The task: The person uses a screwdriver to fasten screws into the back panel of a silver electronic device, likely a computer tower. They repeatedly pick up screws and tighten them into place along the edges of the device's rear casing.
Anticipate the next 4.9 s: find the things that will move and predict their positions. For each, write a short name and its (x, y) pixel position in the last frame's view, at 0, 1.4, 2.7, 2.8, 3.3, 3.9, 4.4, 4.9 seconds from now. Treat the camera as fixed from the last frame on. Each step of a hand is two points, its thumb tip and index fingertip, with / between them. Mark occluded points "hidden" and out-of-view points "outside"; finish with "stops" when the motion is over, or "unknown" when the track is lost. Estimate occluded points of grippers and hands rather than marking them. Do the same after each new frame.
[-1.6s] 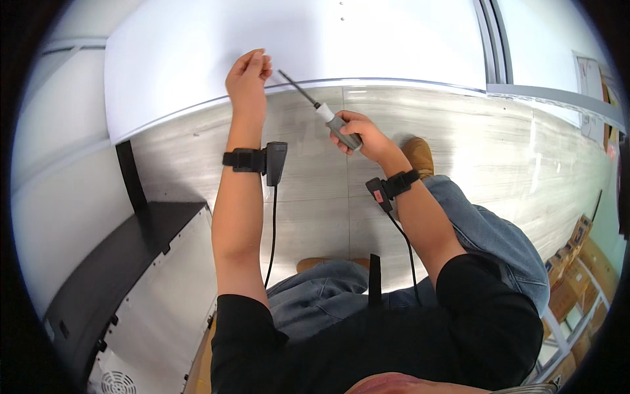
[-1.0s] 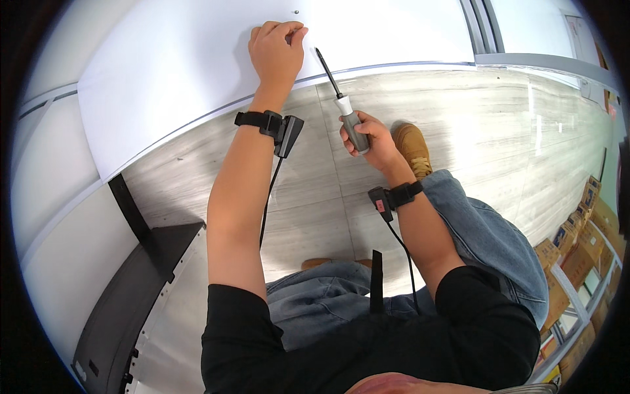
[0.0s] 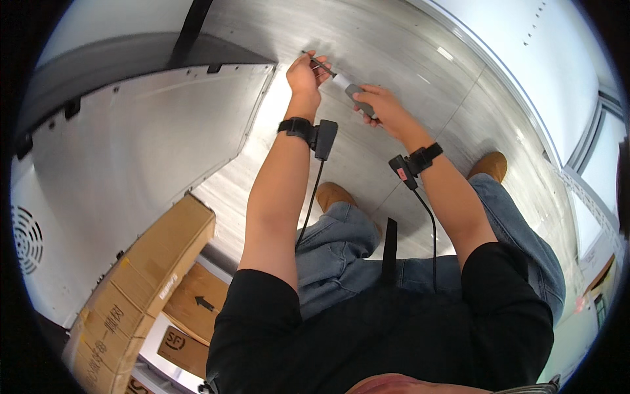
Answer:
gray-handled screwdriver: (343, 83) (325, 96) stops
left hand: (305, 55)/(315, 52) (290, 75)/(292, 74) (296, 72)/(294, 74) (298, 71)/(295, 74) (298, 72)/(291, 75) (295, 75)/(292, 76) (301, 73)/(294, 76) (302, 73)/(294, 76)
right hand: (358, 95)/(355, 93) (341, 103)/(339, 105) (340, 108)/(341, 102) (339, 111)/(341, 100) (348, 112)/(341, 94) (342, 113)/(340, 96) stops

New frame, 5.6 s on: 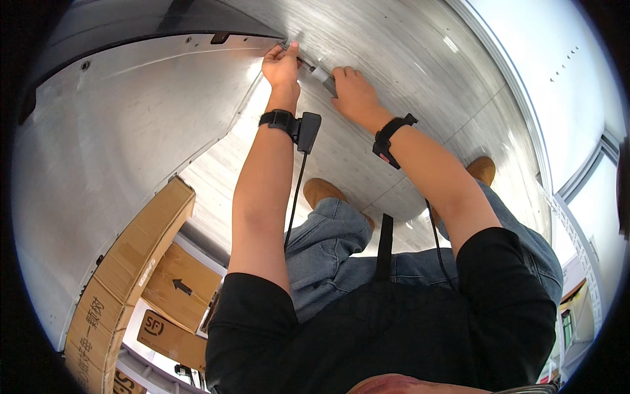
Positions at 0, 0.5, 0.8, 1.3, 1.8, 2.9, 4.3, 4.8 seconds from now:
gray-handled screwdriver: (320, 74) (321, 76) (321, 75) (321, 76) (331, 80) (488, 116) (351, 157) (202, 303)
small metal screw: hidden (284, 44) (285, 44) (288, 44) (291, 45) (562, 111) (559, 231) (559, 231)
left hand: (295, 47)/(284, 47) (293, 44)/(285, 46) (297, 47)/(285, 48) (285, 44)/(286, 44) (290, 42)/(293, 42) (520, 69)/(520, 66) (277, 107)/(286, 93) (94, 287)/(91, 261)
right hand: (336, 99)/(335, 78) (337, 102)/(339, 80) (336, 102)/(338, 76) (338, 100)/(339, 81) (346, 104)/(348, 85) (470, 132)/(476, 121) (369, 181)/(355, 168) (260, 315)/(223, 272)

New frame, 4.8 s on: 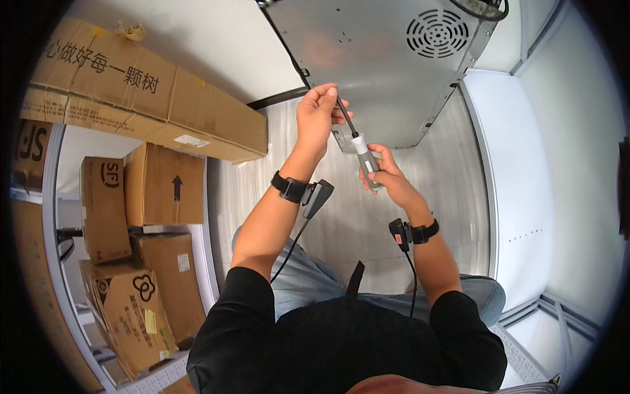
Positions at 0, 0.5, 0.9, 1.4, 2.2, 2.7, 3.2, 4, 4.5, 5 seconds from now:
gray-handled screwdriver: (359, 144) (323, 97) (323, 93) (328, 101) (327, 105) (326, 107) (328, 108) (342, 121) (512, 178) (510, 211)
small metal screw: hidden hidden (303, 30) (311, 33) (317, 33) (314, 34) (316, 34) (326, 44) (489, 113) (512, 173)
left hand: (332, 90)/(340, 89) (295, 40)/(313, 36) (298, 38)/(316, 36) (318, 44)/(327, 46) (326, 50)/(332, 49) (323, 50)/(332, 46) (322, 50)/(332, 47) (322, 42)/(338, 43) (488, 110)/(495, 112) (512, 171)/(511, 174)
right hand: (370, 173)/(365, 148) (330, 137)/(333, 108) (333, 131)/(331, 107) (316, 143)/(341, 114) (314, 137)/(330, 120) (326, 133)/(323, 117) (328, 133)/(324, 122) (347, 147)/(350, 133) (526, 198)/(515, 195) (515, 222)/(509, 221)

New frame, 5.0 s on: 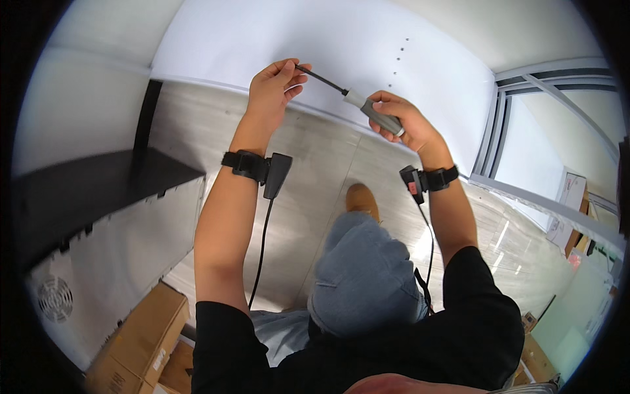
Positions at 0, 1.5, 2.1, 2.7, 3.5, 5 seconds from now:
gray-handled screwdriver: (355, 98) (358, 78) (181, 334) outside outside outside
small metal screw: (295, 65) (370, 60) stops
left hand: (295, 61)/(301, 62) (299, 53)/(303, 55) (136, 335)/(132, 314) (112, 374)/(108, 361) stops
right hand: (378, 102)/(371, 106) (375, 86)/(368, 90) (205, 357)/(206, 334) outside outside outside

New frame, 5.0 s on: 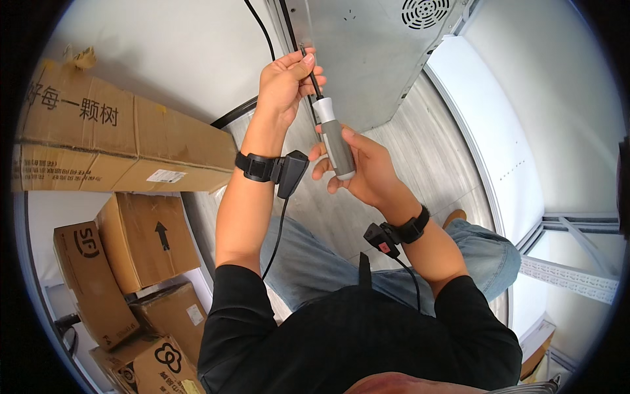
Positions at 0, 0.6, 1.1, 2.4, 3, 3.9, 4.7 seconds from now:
gray-handled screwdriver: (324, 110) (325, 113) (323, 114) (358, 126) (511, 145) (512, 172) (513, 168)
small metal screw: (301, 46) (302, 46) (301, 46) (316, 70) (485, 107) (499, 136) (504, 138)
left hand: (311, 54)/(315, 52) (314, 58)/(315, 59) (313, 56)/(316, 57) (312, 64)/(320, 62) (485, 105)/(485, 108) (500, 134)/(498, 135) (500, 136)/(500, 134)
right hand: (343, 131)/(319, 132) (317, 150)/(322, 135) (320, 151)/(321, 140) (365, 153)/(368, 131) (521, 156)/(512, 152) (513, 180)/(512, 178) (514, 175)/(512, 174)

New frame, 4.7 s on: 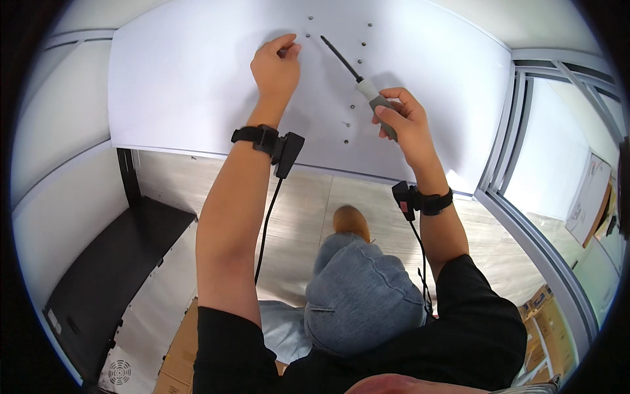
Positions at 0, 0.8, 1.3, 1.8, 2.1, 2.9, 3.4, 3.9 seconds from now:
gray-handled screwdriver: (367, 90) (217, 380) (207, 372) (208, 371) (209, 373) (206, 377) (207, 373) (207, 371)
left hand: (295, 48)/(293, 41) (195, 377)/(191, 366) (172, 364)/(169, 357) (171, 361)/(168, 356) (172, 363)/(169, 358) (170, 366)/(167, 361) (172, 370)/(171, 362) (172, 363)/(168, 354)
right hand: (378, 108)/(376, 97) (244, 390)/(234, 380) (220, 386)/(216, 375) (220, 385)/(217, 374) (221, 386)/(218, 378) (219, 388)/(218, 384) (219, 383)/(213, 369) (220, 385)/(215, 371)

